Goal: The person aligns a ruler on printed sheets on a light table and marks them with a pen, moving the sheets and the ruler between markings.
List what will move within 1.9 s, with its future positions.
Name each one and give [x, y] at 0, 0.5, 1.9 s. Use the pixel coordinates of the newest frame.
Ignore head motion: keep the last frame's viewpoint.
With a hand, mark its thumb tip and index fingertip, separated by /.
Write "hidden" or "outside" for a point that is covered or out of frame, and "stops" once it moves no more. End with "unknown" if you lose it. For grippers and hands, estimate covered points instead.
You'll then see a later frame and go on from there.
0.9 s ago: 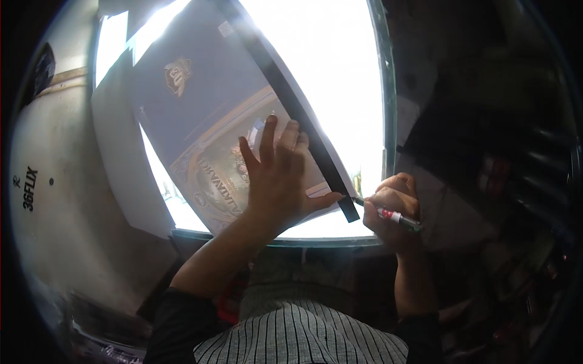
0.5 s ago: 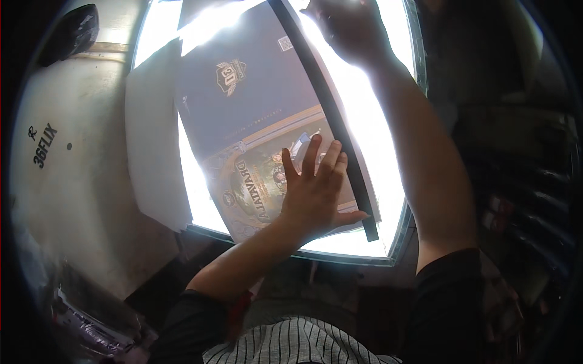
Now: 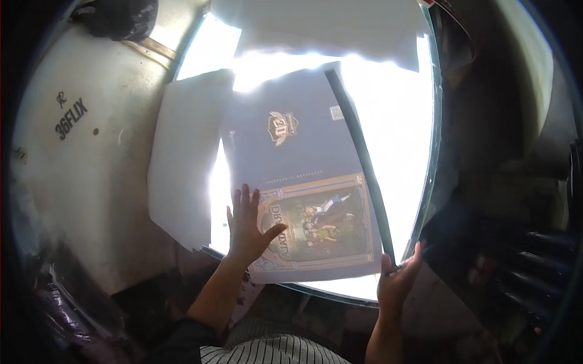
blue printed cover sheet: [302, 177] [329, 170] hidden
long black ruler: [368, 166] [415, 176] [427, 181]
marker pen: [403, 265] [408, 281] hidden
left hand: [284, 225]/[252, 189] [279, 190]/[245, 159] [183, 166]/[167, 149]
right hand: [383, 254]/[419, 241] [403, 269]/[414, 264] [402, 273]/[413, 273]

